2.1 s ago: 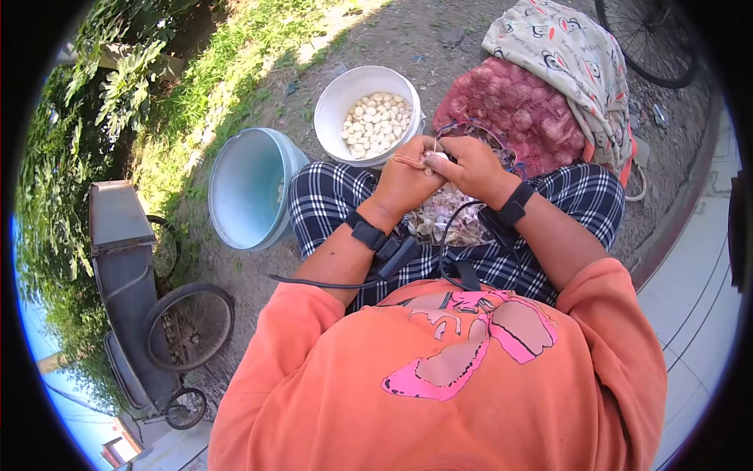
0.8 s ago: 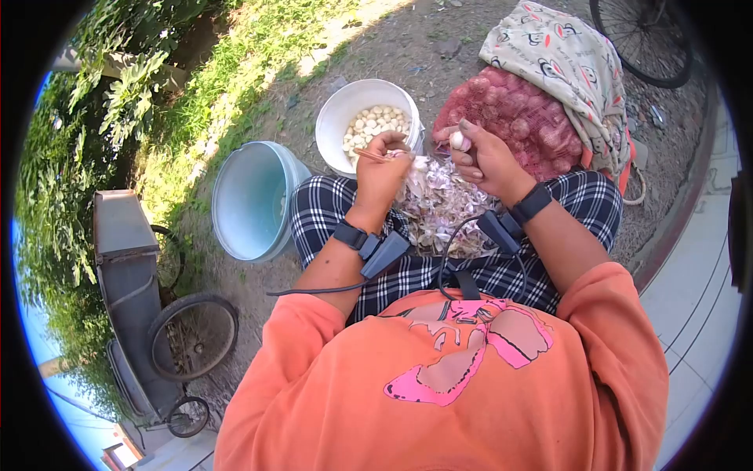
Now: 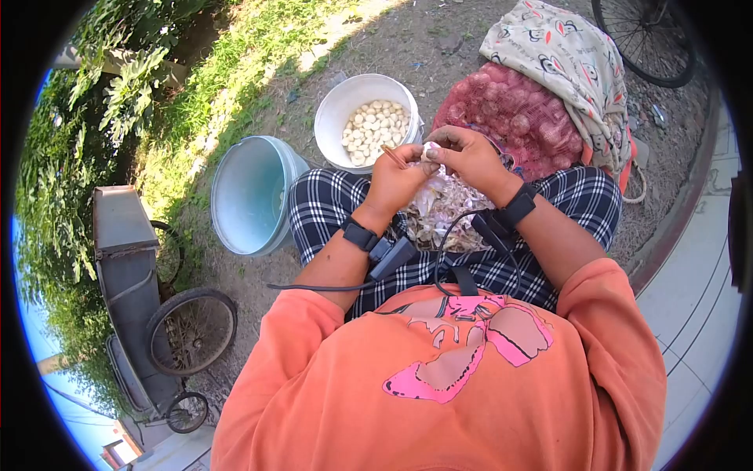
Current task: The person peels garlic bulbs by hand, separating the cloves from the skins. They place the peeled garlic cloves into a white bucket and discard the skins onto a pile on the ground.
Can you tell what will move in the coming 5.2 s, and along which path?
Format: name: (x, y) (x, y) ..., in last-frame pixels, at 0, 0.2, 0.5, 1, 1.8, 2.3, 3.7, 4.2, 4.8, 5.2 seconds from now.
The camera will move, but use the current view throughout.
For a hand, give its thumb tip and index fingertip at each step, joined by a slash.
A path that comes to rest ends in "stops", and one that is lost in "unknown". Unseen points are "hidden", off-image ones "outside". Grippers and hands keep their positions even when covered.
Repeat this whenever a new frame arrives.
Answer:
small copper-colored knife: (393, 155) (399, 157) (387, 154) (380, 149) (377, 147) (385, 147) (336, 150) (379, 152) hidden hidden
garlic bulb: hidden hidden hidden (421, 169) (418, 171) (424, 171) (389, 156) (426, 162) (417, 192) (416, 195)
garlic clove: (431, 151) (432, 153) (428, 151) (435, 143) (438, 145) (440, 146) (462, 129) (446, 150) hidden hidden
left hand: (437, 164)/(437, 158) (438, 166)/(438, 158) (432, 160)/(436, 153) (424, 151)/(430, 140) (417, 146)/(421, 140) (424, 155)/(426, 147) (376, 134)/(379, 127) (427, 166)/(426, 136) (404, 158)/(424, 161) (414, 162)/(428, 160)
right hand: (432, 152)/(428, 146) (435, 153)/(432, 151) (435, 150)/(433, 151) (441, 141)/(436, 143) (434, 153)/(435, 138) (442, 153)/(443, 137) (460, 136)/(462, 128) (444, 150)/(443, 147) (435, 164)/(423, 155) (433, 169)/(420, 156)

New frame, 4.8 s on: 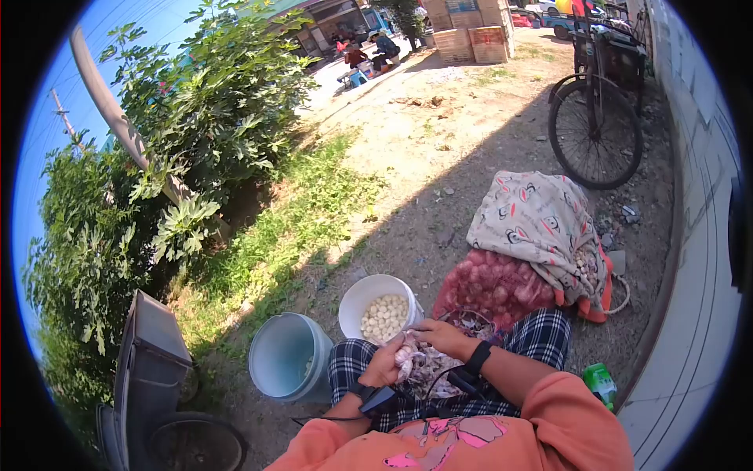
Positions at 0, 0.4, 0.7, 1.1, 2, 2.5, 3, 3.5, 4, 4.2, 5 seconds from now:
small copper-colored knife: hidden hidden hidden hidden (385, 342) hidden hidden hidden (400, 340) (403, 340) (390, 334)
left hand: (397, 334)/(411, 335) (403, 336)/(414, 335) (413, 342)/(416, 336) (415, 346)/(413, 336) (410, 337)/(415, 332) (422, 351)/(422, 343) (421, 349)/(421, 345) (419, 351)/(418, 348) (417, 344)/(419, 336) (418, 346)/(420, 339) (417, 340)/(422, 338)
right hand: (415, 336)/(409, 331) (416, 339)/(408, 332) (416, 334)/(413, 330) (418, 342)/(419, 339) (423, 341)/(428, 341) (418, 345)/(416, 341) (418, 346)/(421, 342) (418, 347)/(423, 343) (426, 328)/(427, 324) (419, 339)/(414, 334) (422, 336)/(419, 332)

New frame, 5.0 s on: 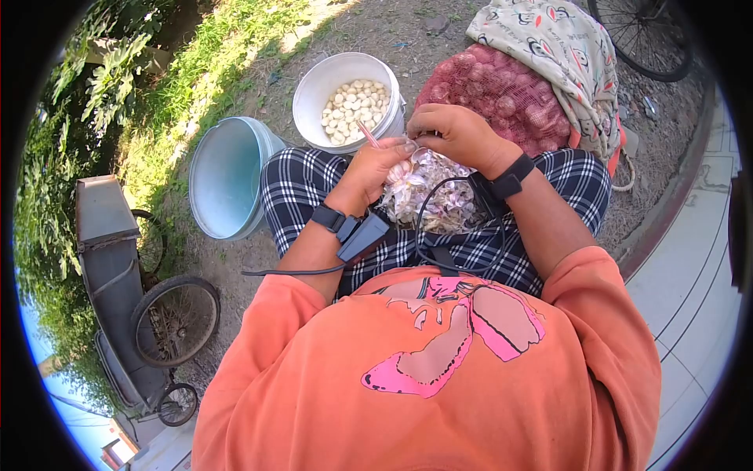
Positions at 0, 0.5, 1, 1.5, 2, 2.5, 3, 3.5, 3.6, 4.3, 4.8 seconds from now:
left hand: (411, 145)/(418, 144) (410, 138)/(416, 138) (414, 144)/(417, 146) (414, 150)/(418, 146) (408, 143)/(403, 132) (413, 149)/(407, 137) (407, 144)/(407, 135) (406, 140)/(402, 129) (407, 141)/(404, 132) (404, 139)/(405, 129) (398, 132)/(408, 131)
right hand: (423, 142)/(418, 134) (420, 137)/(414, 127) (419, 142)/(414, 133) (420, 146)/(416, 137) (424, 136)/(422, 128) (415, 140)/(420, 135) (421, 145)/(424, 137) (418, 131)/(417, 131) (413, 135)/(412, 137) (419, 130)/(416, 135) (420, 125)/(414, 126)

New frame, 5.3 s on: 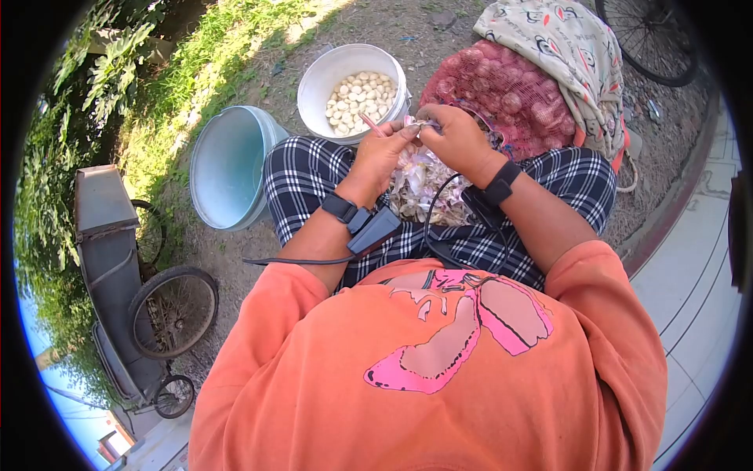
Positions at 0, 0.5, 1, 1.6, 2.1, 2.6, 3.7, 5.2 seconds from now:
small copper-colored knife: (372, 125) (386, 136) (368, 125) (363, 129) (353, 134) (379, 135) (385, 138) hidden
garlic bulb: (407, 154) (407, 151) (408, 148) (397, 147) (387, 147) (388, 126) (417, 141) hidden
garlic clove: (418, 124) (420, 124) (400, 122) (444, 139) hidden hidden hidden hidden
left hand: (415, 127)/(418, 126) (422, 133)/(424, 119) (412, 129)/(408, 112) (410, 143)/(408, 132) (394, 157)/(393, 132) (394, 137)/(379, 116) (433, 154)/(424, 126) (417, 141)/(419, 125)
right hand: (427, 127)/(425, 119) (431, 123)/(424, 127) (442, 134)/(447, 134) (435, 122)/(432, 135) (410, 115)/(408, 121) (400, 106)/(409, 119) (425, 129)/(429, 147) (425, 133)/(425, 133)

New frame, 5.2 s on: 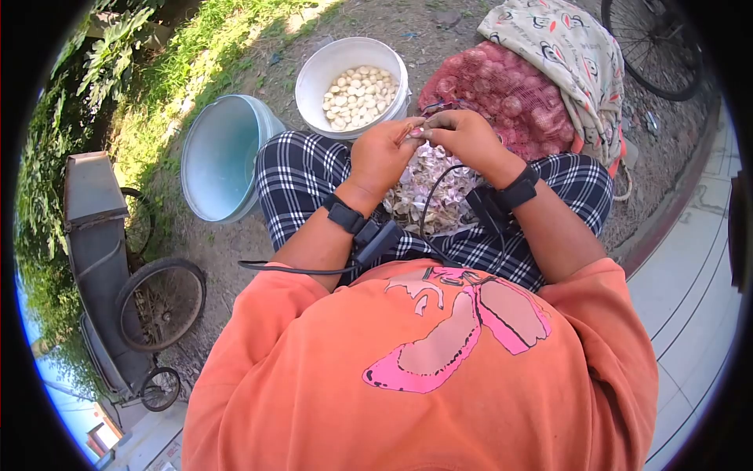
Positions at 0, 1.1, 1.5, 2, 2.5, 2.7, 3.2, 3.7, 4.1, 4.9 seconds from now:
small copper-colored knife: hidden (377, 117) (393, 122) (396, 132) (391, 131) (393, 136) (381, 117) (361, 115) (404, 129) (391, 122)
garlic clove: (416, 132) (419, 129) (413, 135) (421, 133) (417, 126) (419, 127) (422, 125) (398, 139) (404, 139) (416, 137)
left hand: (419, 141)/(422, 124) (418, 129)/(417, 123) (417, 143)/(406, 135) (424, 141)/(422, 131) (420, 136)/(409, 126) (421, 139)/(410, 127) (421, 134)/(418, 123) (396, 116)/(407, 117) (439, 153)/(437, 152) (427, 147)/(417, 138)
right hand: (428, 134)/(428, 133) (432, 126)/(429, 128) (426, 135)/(427, 130) (433, 129)/(438, 129) (429, 113)/(425, 119) (430, 116)/(425, 120) (434, 115)/(431, 122) (449, 114)/(456, 132) (440, 105)/(435, 116) (431, 135)/(426, 130)

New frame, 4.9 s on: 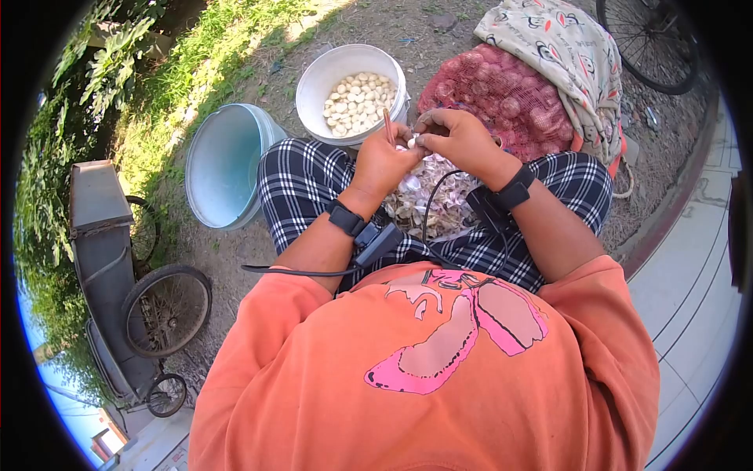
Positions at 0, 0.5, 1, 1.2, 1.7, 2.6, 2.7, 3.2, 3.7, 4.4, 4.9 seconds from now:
small copper-colored knife: (388, 127) (382, 126) (390, 134) (391, 133) (367, 122) (384, 127) (385, 128) (395, 131) (371, 141) (360, 143) (317, 141)
garlic clove: (413, 141) (415, 138) (416, 144) (415, 145) (405, 130) (421, 152) (422, 153) (452, 152) (444, 153) hidden hidden
left hand: (424, 151)/(414, 142) (426, 151)/(419, 141) (423, 157)/(417, 143) (428, 155)/(422, 136) (415, 141)/(410, 122) (428, 160)/(426, 150) (428, 161)/(425, 151) (421, 158)/(420, 140) (411, 177)/(409, 162) (402, 165)/(400, 152) (361, 132)/(355, 130)
right hand: (427, 139)/(423, 134) (428, 135)/(425, 129) (428, 142)/(431, 140) (427, 145)/(431, 142) (447, 123)/(449, 121) (420, 130)/(411, 147) (419, 130)/(411, 149) (440, 127)/(435, 141) (431, 135)/(422, 139) (400, 124)/(391, 128) (363, 73)/(369, 75)

